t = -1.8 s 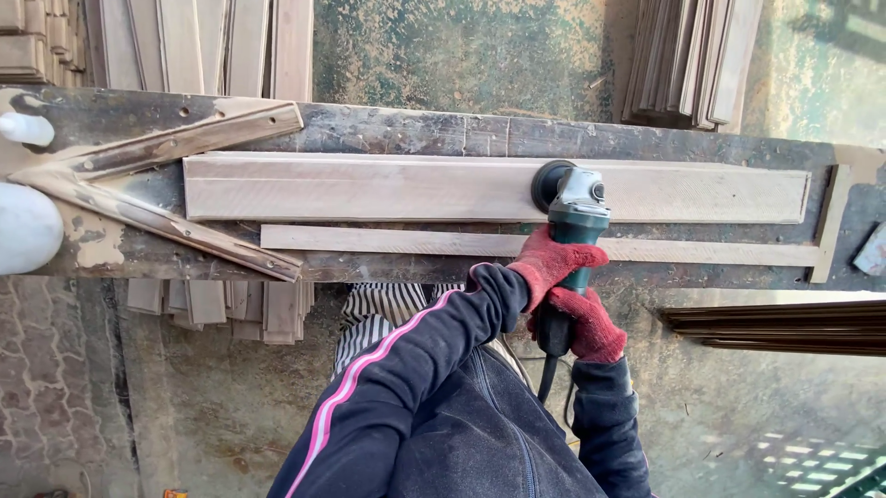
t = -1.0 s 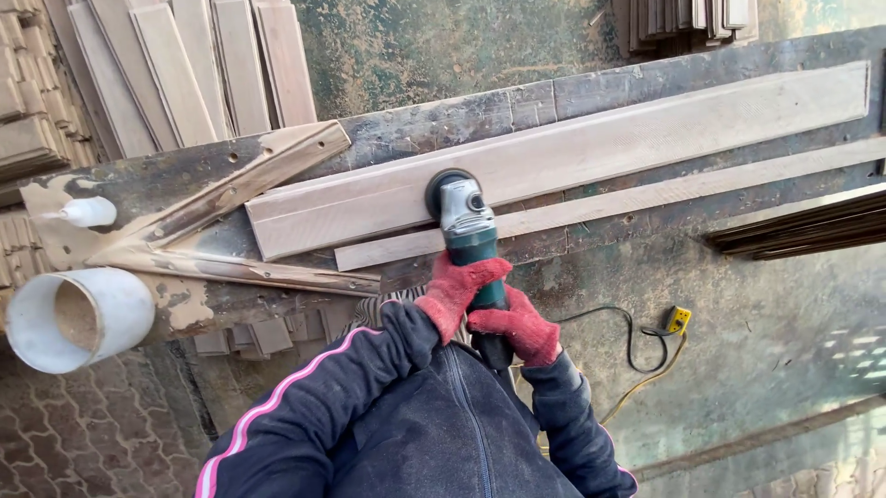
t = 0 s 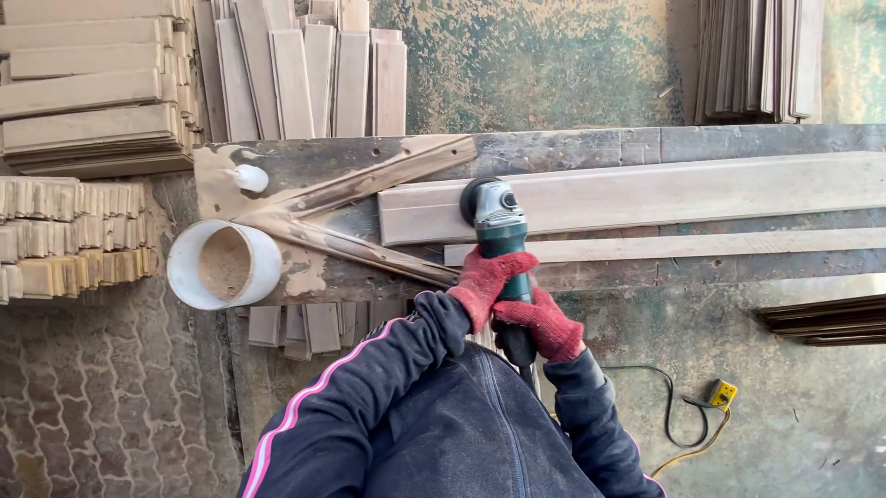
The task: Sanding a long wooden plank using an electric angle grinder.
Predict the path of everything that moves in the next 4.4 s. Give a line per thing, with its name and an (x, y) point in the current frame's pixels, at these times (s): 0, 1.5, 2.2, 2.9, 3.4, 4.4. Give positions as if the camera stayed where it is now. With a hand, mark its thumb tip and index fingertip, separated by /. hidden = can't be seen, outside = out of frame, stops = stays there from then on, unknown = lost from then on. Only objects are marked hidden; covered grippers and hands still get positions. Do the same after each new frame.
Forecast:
teal and silver angle grinder: (503, 245) (440, 248) (462, 249) (455, 250) (434, 255) (513, 253)
left hand: (532, 260)/(514, 246) (468, 255)/(455, 247) (496, 258)/(484, 246) (491, 262)/(476, 251) (467, 264)/(451, 253) (544, 265)/(524, 249)
right hand: (492, 310)/(499, 305) (442, 314)/(452, 302) (458, 318)/(470, 305) (454, 321)/(466, 308) (443, 319)/(453, 305) (492, 319)/(502, 303)

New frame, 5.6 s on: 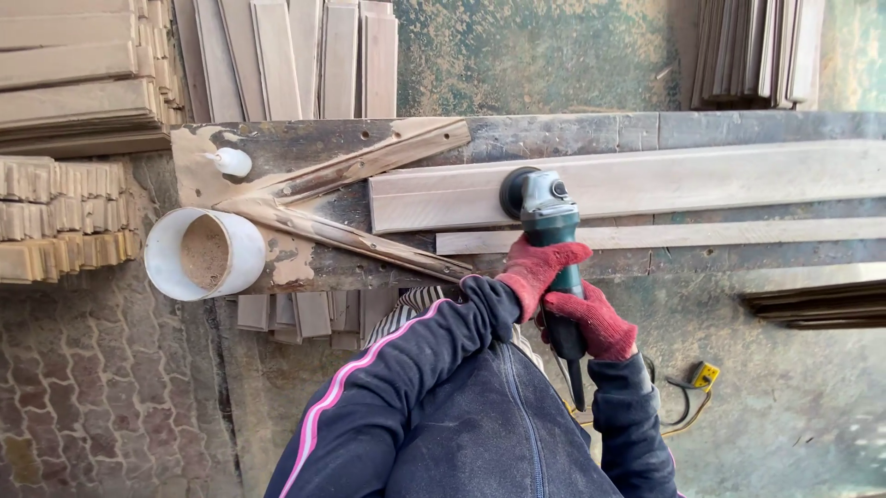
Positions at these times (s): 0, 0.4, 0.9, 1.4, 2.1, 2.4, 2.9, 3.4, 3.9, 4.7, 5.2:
teal and silver angle grinder: (551, 235) (440, 235) (472, 241) (491, 246) (437, 248) (446, 248) (558, 242) (455, 239) (449, 249) (501, 251) (431, 246)
left hand: (581, 251)/(556, 237) (477, 238)/(453, 234) (509, 251)/(487, 241) (531, 249)/(511, 243) (471, 255)/(452, 245) (482, 256)/(461, 248) (597, 261)/(576, 242) (491, 245)/(471, 234) (484, 253)/(467, 243) (531, 268)/(512, 249) (468, 251)/(448, 244)
right hand: (537, 304)/(547, 300) (453, 301)/(462, 288) (479, 307)/(489, 301) (498, 315)/(509, 304) (450, 316)/(462, 296) (463, 314)/(472, 296) (556, 307)/(565, 304) (461, 307)/(473, 292) (462, 317)/(471, 298) (505, 321)/(518, 310) (445, 310)/(459, 294)

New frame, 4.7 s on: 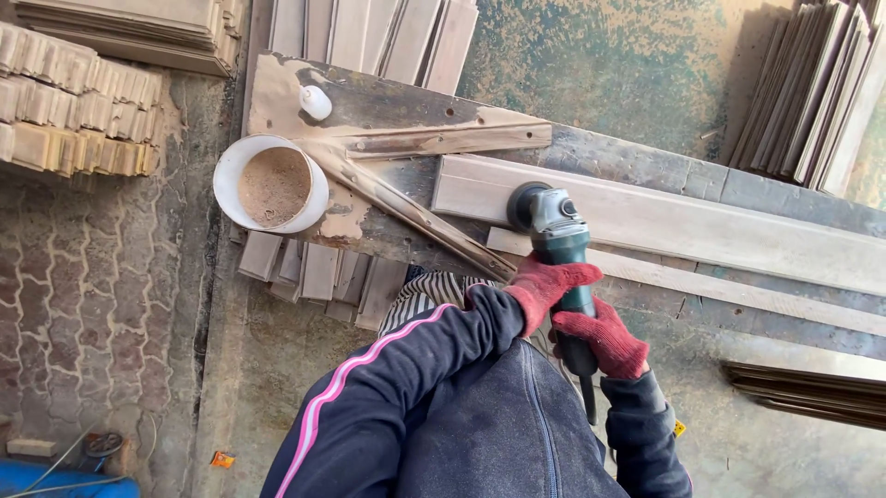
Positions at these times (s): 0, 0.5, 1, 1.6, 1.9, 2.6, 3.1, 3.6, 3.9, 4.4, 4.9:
teal and silver angle grinder: (561, 253) (493, 231) (630, 266) (590, 246) (508, 232) (495, 239) (524, 247) (503, 241) (603, 266) (573, 258) (501, 232)
left hand: (592, 276)/(570, 254) (533, 244)/(504, 234) (659, 292)/(637, 267) (615, 272)/(595, 249) (544, 248)/(523, 232) (537, 250)/(513, 238) (564, 263)/(542, 245) (543, 256)/(518, 237) (641, 293)/(619, 269) (612, 282)/(590, 259) (542, 237)/(507, 234)
right hand: (549, 322)/(559, 315) (496, 296)/(507, 285) (602, 329)/(610, 322) (566, 312)/(574, 308) (503, 298)/(512, 286) (495, 308)/(504, 292) (517, 314)/(527, 303) (503, 308)/(515, 296) (579, 332)/(588, 329) (552, 328)/(560, 320) (529, 298)/(529, 279)

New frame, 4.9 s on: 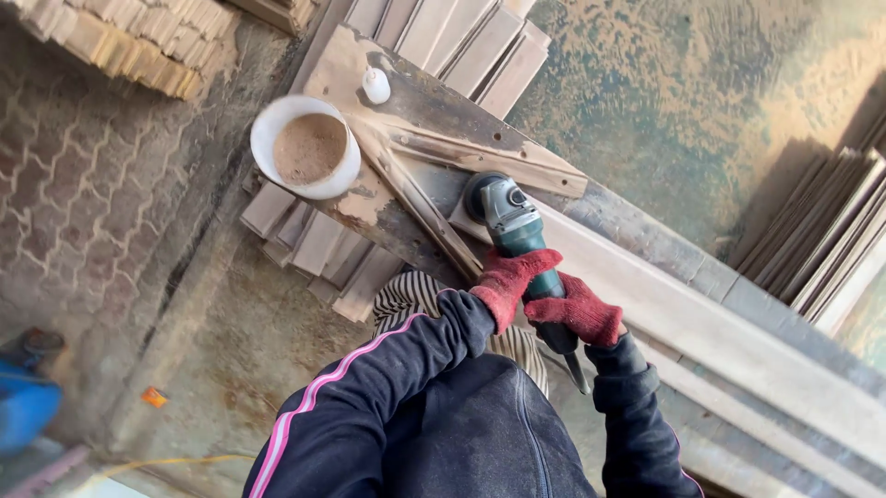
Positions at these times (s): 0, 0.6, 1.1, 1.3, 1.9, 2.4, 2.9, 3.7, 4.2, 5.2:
teal and silver angle grinder: (521, 242) (531, 261) (517, 270) (505, 250) (557, 278) (533, 255) (544, 253) (604, 292) (591, 288) (595, 279)
left hand: (560, 257)/(524, 248) (567, 263)/(539, 254) (551, 272)/(526, 264) (545, 257)/(521, 246) (590, 296)/(569, 279) (561, 269)/(533, 257) (574, 268)/(548, 258) (636, 313)/(611, 294) (622, 314)/(602, 291) (608, 304)/(592, 283)
right hand: (529, 312)/(533, 296) (562, 327)/(560, 312) (554, 335)/(550, 318) (530, 317)/(530, 307) (543, 348)/(548, 337) (534, 324)/(538, 313) (541, 320)/(545, 310) (580, 362)/(586, 349) (558, 347)/(564, 338) (542, 323)/(554, 317)

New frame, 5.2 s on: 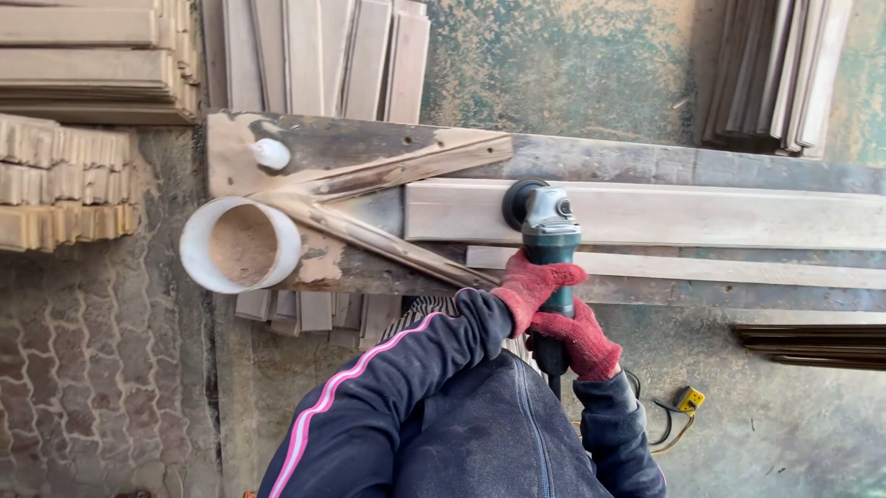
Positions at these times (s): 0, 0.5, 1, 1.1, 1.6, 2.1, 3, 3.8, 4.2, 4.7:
teal and silver angle grinder: (551, 252) (468, 247) (450, 247) (466, 245) (456, 249) (452, 245) (542, 251) (462, 252) (471, 254) (525, 250)
left hand: (575, 270)/(553, 252) (494, 258)/(477, 247) (483, 263)/(466, 249) (497, 262)/(478, 245) (488, 261)/(470, 249) (488, 258)/(468, 243) (566, 272)/(546, 252) (492, 264)/(473, 253) (501, 263)/(484, 251) (559, 271)/(539, 251)
right hand: (518, 325)/(530, 308) (452, 319)/(467, 302) (436, 317)/(452, 302) (449, 315)/(465, 302) (450, 318)/(466, 303) (449, 317)/(464, 298) (510, 320)/(526, 308) (464, 328)/(477, 307) (470, 327)/(485, 308) (505, 321)/(520, 308)

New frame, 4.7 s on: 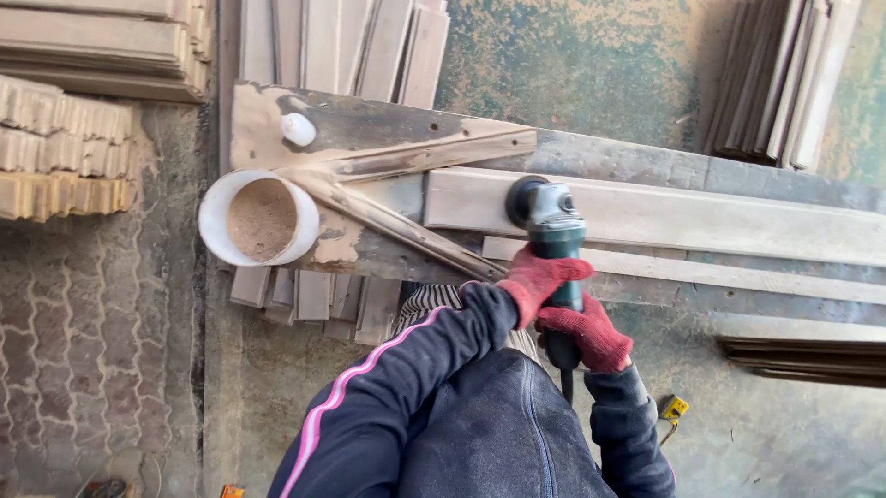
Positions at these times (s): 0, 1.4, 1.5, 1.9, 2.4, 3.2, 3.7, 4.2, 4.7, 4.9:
teal and silver angle grinder: (556, 248) (496, 239) (482, 242) (549, 250) (603, 255) (611, 257) (614, 260) (582, 262) (478, 251) (505, 250)
left hand: (591, 271)/(567, 250) (525, 256)/(507, 243) (511, 253)/(492, 244) (582, 270)/(561, 254) (635, 283)/(613, 258) (641, 282)/(616, 259) (645, 285)/(621, 263) (613, 287)/(587, 263) (516, 261)/(489, 253) (539, 267)/(513, 254)
right hand: (533, 317)/(546, 306) (489, 310)/(503, 296) (477, 314)/(490, 296) (524, 319)/(538, 306) (562, 318)/(575, 306) (575, 318)/(586, 312) (578, 320)/(590, 309) (557, 330)/(569, 314) (471, 323)/(483, 300) (495, 323)/(508, 305)

